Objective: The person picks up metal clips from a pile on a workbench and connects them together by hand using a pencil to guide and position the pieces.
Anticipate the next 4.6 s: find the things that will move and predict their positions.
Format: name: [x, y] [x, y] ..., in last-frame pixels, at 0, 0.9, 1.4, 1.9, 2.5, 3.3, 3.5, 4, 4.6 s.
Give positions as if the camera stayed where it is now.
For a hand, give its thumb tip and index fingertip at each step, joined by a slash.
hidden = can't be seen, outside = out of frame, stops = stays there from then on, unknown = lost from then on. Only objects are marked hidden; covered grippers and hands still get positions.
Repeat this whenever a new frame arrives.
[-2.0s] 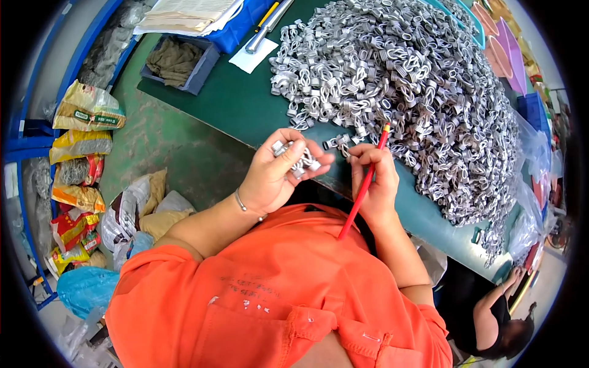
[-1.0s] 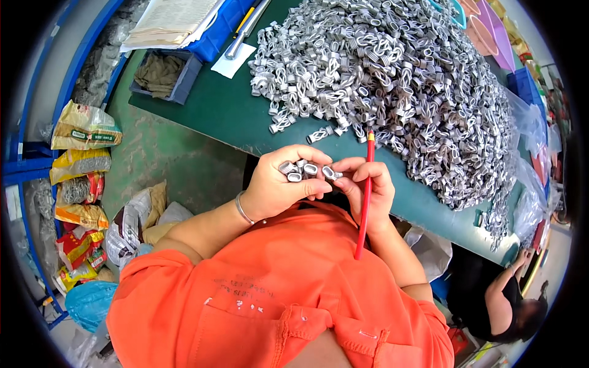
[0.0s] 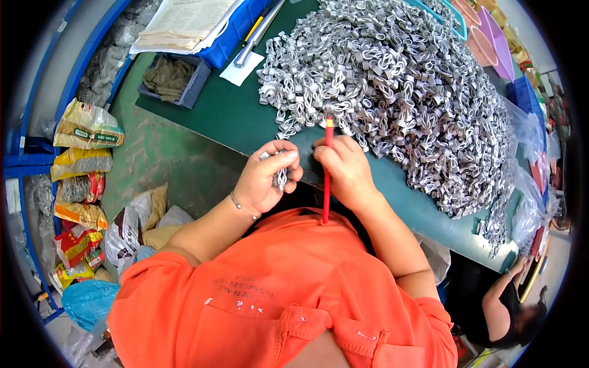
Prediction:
red pencil: [328, 170] [376, 203] [365, 178] [357, 170] [379, 201] [370, 205] [366, 207] [374, 208] [384, 207]
bunch of metal clips: [279, 170] [304, 181] [298, 182] [294, 174] [310, 176] [310, 185] [311, 186] [307, 178] [307, 178]
silver metal clip: [318, 144] [341, 181] hidden hidden hidden hidden hidden hidden hidden
silver metal clip: hidden hidden hidden [344, 140] [344, 181] [341, 187] [342, 189] [340, 182] [346, 182]
left hand: [291, 152]/[293, 147] [330, 194]/[333, 175] [304, 166]/[316, 159] [304, 162]/[306, 152] [334, 186]/[338, 174] [335, 196]/[338, 180] [335, 196]/[338, 183] [332, 190]/[334, 174] [331, 189]/[331, 173]
right hand: [324, 162]/[323, 154] [347, 188]/[372, 180] [352, 158]/[362, 161] [349, 149]/[355, 146] [356, 180]/[367, 176] [347, 188]/[363, 183] [343, 191]/[357, 187] [347, 192]/[364, 190] [354, 192]/[376, 188]

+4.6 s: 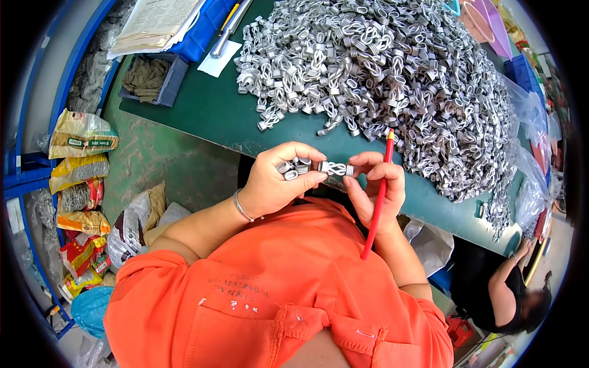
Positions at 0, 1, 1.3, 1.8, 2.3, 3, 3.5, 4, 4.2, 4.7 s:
red pencil: [379, 195] [387, 216] [386, 214] [385, 213] [385, 193] [394, 212] [391, 206] [386, 204] [441, 211] [531, 190]
bunch of metal clips: [294, 167] [296, 169] [296, 169] [296, 171] [294, 166] [297, 172] [296, 171] [309, 167] stops
silver metal clip: [336, 169] [337, 172] [337, 170] [335, 172] [336, 170] [336, 174] [332, 173] [346, 174] [435, 176] hidden
right hand: [346, 180]/[369, 175] [355, 185]/[364, 189] [354, 183]/[362, 188] [351, 183]/[358, 187] [351, 176]/[362, 161] [359, 188]/[360, 189] [352, 182]/[351, 183] [361, 185]/[371, 180] [440, 179]/[445, 184] [540, 174]/[542, 178]

